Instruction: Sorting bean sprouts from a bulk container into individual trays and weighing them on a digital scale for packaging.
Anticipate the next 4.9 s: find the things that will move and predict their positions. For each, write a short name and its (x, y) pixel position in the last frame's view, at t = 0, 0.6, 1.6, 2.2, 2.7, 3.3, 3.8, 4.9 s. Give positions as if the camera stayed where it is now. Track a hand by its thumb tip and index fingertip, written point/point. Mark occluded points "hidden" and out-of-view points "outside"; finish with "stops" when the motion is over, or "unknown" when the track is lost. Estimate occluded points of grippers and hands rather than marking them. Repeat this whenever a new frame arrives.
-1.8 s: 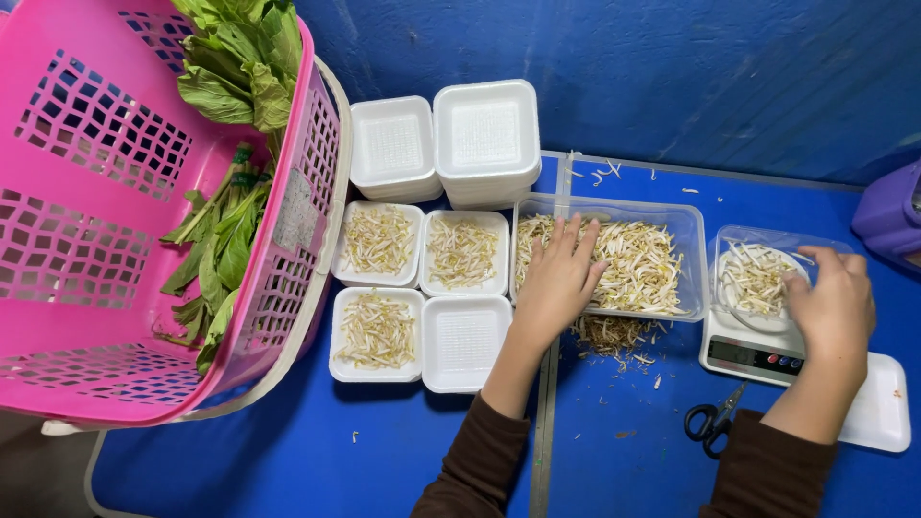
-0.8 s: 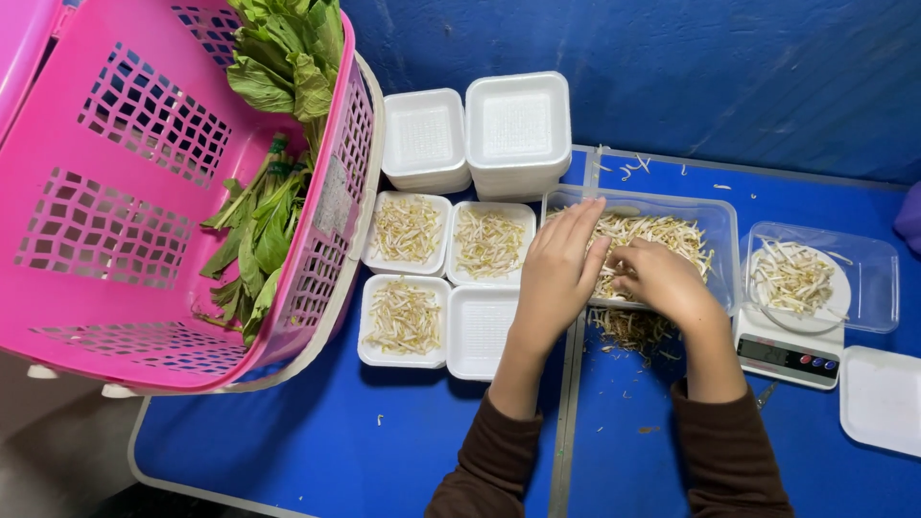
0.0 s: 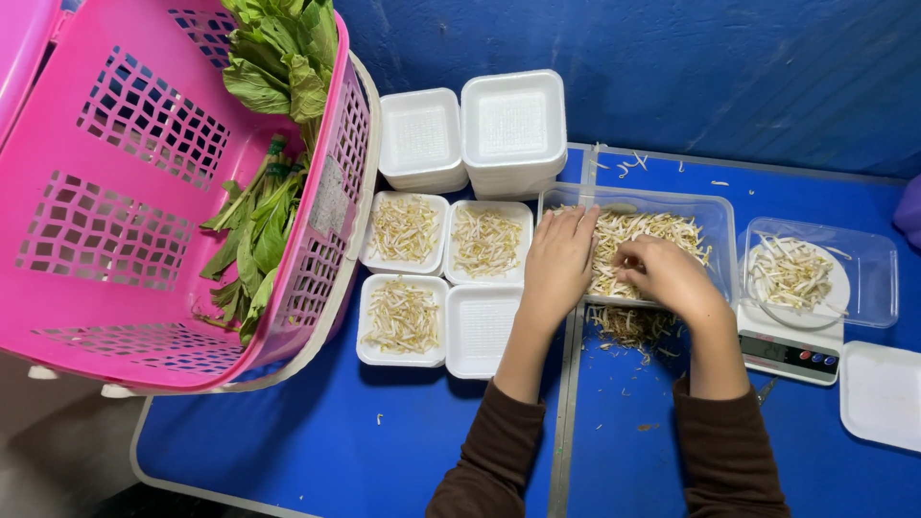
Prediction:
single bean sprout: hidden hidden (636, 254) (644, 251) (647, 260) (682, 258) (711, 256) hidden
left hand: (598, 239)/(599, 210) (602, 237)/(601, 210) (628, 246)/(644, 241) (631, 250)/(640, 247) (638, 257)/(644, 258) (626, 252)/(635, 251) (631, 261)/(644, 251) (638, 260)/(649, 248)
right hand: (619, 277)/(617, 268) (616, 262)/(616, 262) (640, 252)/(634, 253) (654, 260)/(651, 245) (663, 261)/(646, 254) (663, 279)/(660, 278) (731, 258)/(735, 253) (654, 268)/(639, 268)

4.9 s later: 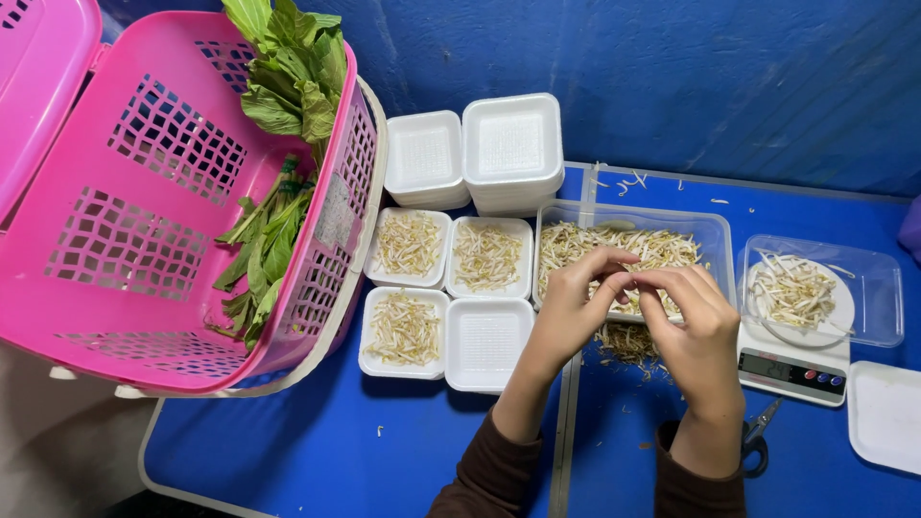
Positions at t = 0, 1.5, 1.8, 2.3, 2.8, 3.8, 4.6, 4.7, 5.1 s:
small bunch of bean sprouts: hidden hidden hidden hidden (643, 281) (653, 296) (657, 294) stops
left hand: (630, 273)/(641, 261) (622, 275)/(639, 266) (622, 273)/(636, 264) (623, 276)/(640, 267) (640, 283)/(653, 273) (651, 297)/(663, 283) (650, 298)/(667, 286) (648, 297)/(659, 282) (652, 295)/(663, 274)
right hand: (646, 280)/(630, 280) (637, 286)/(634, 287) (638, 289)/(637, 286) (657, 317)/(655, 307) (652, 289)/(655, 280) (667, 289)/(660, 283) (678, 292)/(664, 284) (681, 289)/(665, 281) (668, 305)/(674, 288)

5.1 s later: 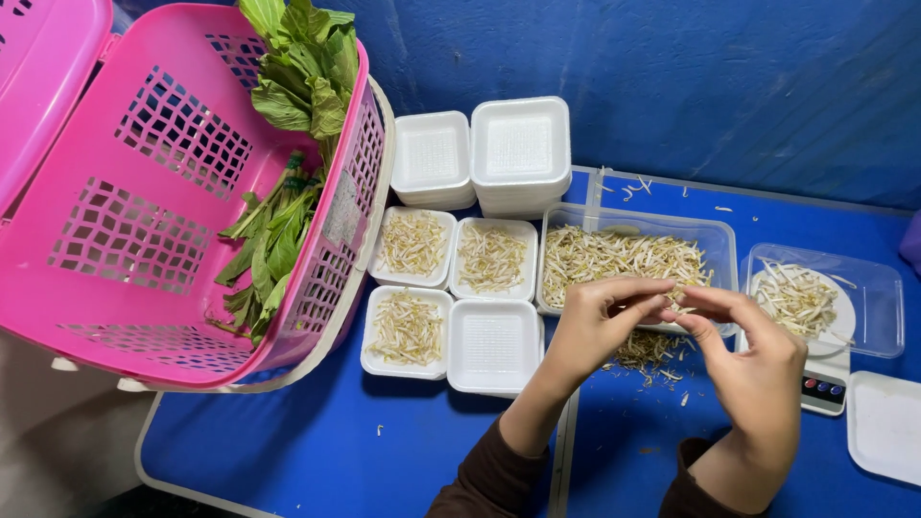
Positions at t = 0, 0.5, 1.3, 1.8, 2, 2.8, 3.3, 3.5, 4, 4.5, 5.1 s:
handful of bean sprouts: hidden hidden hidden hidden hidden (660, 285) (682, 266) (691, 254) (625, 286) (615, 283) (612, 299)
left hand: (662, 301)/(674, 280) (667, 321)/(663, 243) (578, 249)/(590, 227) (554, 242)/(575, 230) (559, 238)/(580, 228) (574, 244)/(595, 236) (579, 242)/(593, 230) (599, 254)/(609, 242) (610, 254)/(645, 249) (596, 247)/(625, 243) (618, 261)/(652, 254)
right hand: (678, 311)/(684, 294) (687, 321)/(670, 314) (815, 286)/(818, 280) (636, 305)/(636, 269) (639, 307)/(635, 273) (643, 308)/(638, 278) (685, 265)/(670, 262) (689, 250)/(685, 246) (635, 289)/(626, 278) (603, 281)/(614, 260) (624, 285)/(623, 283)

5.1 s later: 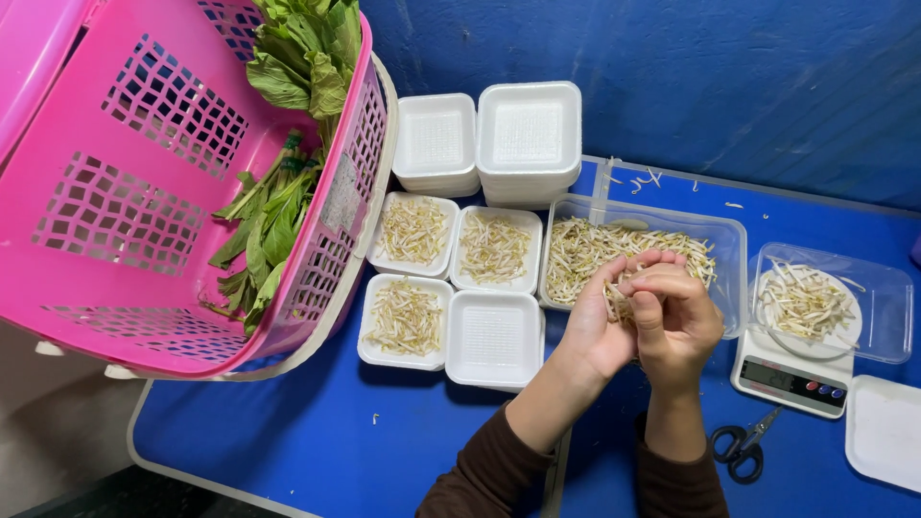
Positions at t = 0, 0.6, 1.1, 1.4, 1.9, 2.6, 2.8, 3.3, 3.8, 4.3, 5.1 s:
handful of bean sprouts: (620, 298) (635, 301) (641, 305) (643, 304) (638, 304) (633, 302) (626, 299) (622, 297) (616, 294) (629, 303) (654, 323)
left hand: (626, 258)/(662, 251) (638, 259)/(659, 257) (643, 265)/(660, 264) (648, 265)/(664, 264) (644, 266)/(660, 264) (639, 265)/(644, 268) (634, 264)/(638, 267) (627, 262)/(635, 265) (619, 260)/(622, 263) (636, 265)/(643, 269) (665, 282)/(670, 277)
right hand: (636, 286)/(634, 284) (670, 294)/(667, 281) (688, 300)/(686, 279) (709, 307)/(705, 280) (700, 291)/(688, 286) (693, 293)/(677, 288) (686, 297)/(667, 285) (682, 290)/(664, 278) (691, 294)/(682, 286) (679, 292)/(666, 286) (680, 285)/(676, 270)

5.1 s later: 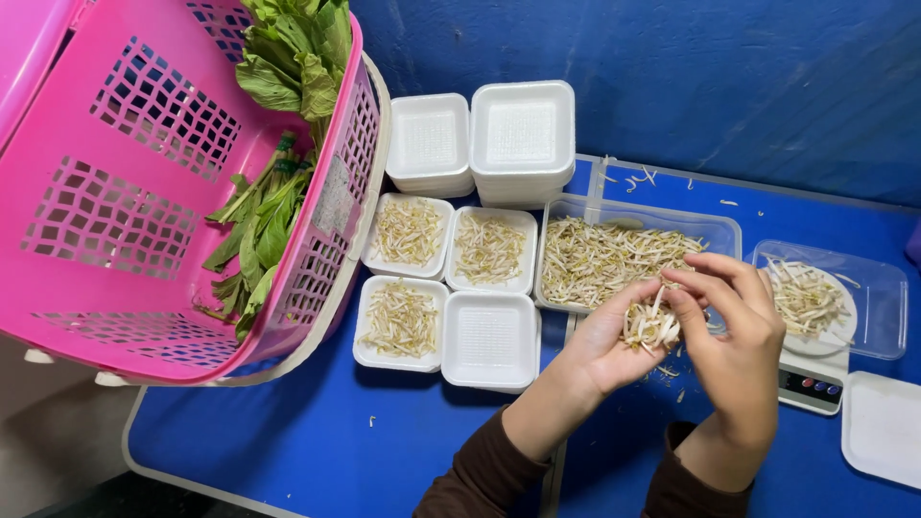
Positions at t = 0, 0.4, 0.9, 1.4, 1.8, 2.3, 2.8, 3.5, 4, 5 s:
handful of bean sprouts: (651, 324) (654, 325) (636, 313) (635, 310) (635, 308) (628, 304) (628, 305) (618, 305) (630, 309) (627, 311)
single white bean sprout: hidden hidden (686, 279) (697, 292) (769, 287) (893, 295) hidden hidden hidden hidden
left hand: (661, 283)/(666, 277) (663, 280)/(678, 276) (647, 272)/(672, 265) (638, 266)/(658, 265) (630, 262)/(661, 265) (627, 262)/(658, 260) (622, 257)/(655, 255) (615, 257)/(645, 254) (623, 260)/(656, 260) (630, 266)/(669, 261)
right hand: (676, 286)/(672, 271) (670, 285)/(670, 278) (710, 275)/(712, 274) (717, 287)/(714, 284) (808, 284)/(803, 279) outside (826, 295)/(839, 272) (636, 316)/(638, 302) (672, 303)/(669, 291) (683, 298)/(681, 272)

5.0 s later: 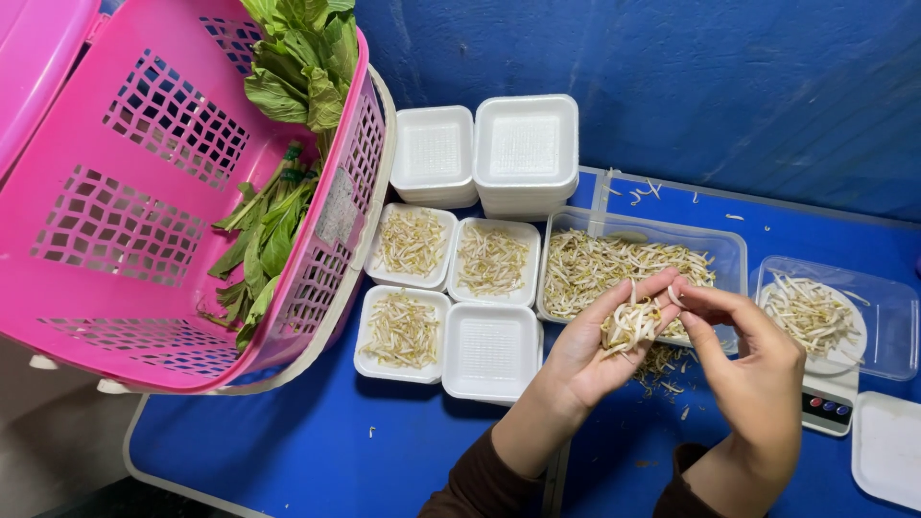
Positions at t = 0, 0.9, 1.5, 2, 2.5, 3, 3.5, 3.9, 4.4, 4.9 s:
left hand: (632, 280)/(672, 275) (628, 280)/(667, 274) (630, 281)/(667, 275) (638, 284)/(670, 275) (639, 284)/(670, 274) (644, 287)/(674, 278) (633, 275)/(663, 266) (627, 281)/(659, 273) (624, 285)/(656, 273) (620, 280)/(655, 266)
right hand: (686, 314)/(684, 287) (698, 307)/(676, 299) (704, 324)/(709, 311) (820, 318)/(818, 310) (679, 353)/(687, 318) (646, 313)/(645, 307) (610, 328)/(608, 282) (676, 292)/(658, 269) (722, 317)/(702, 289) (734, 322)/(728, 277)

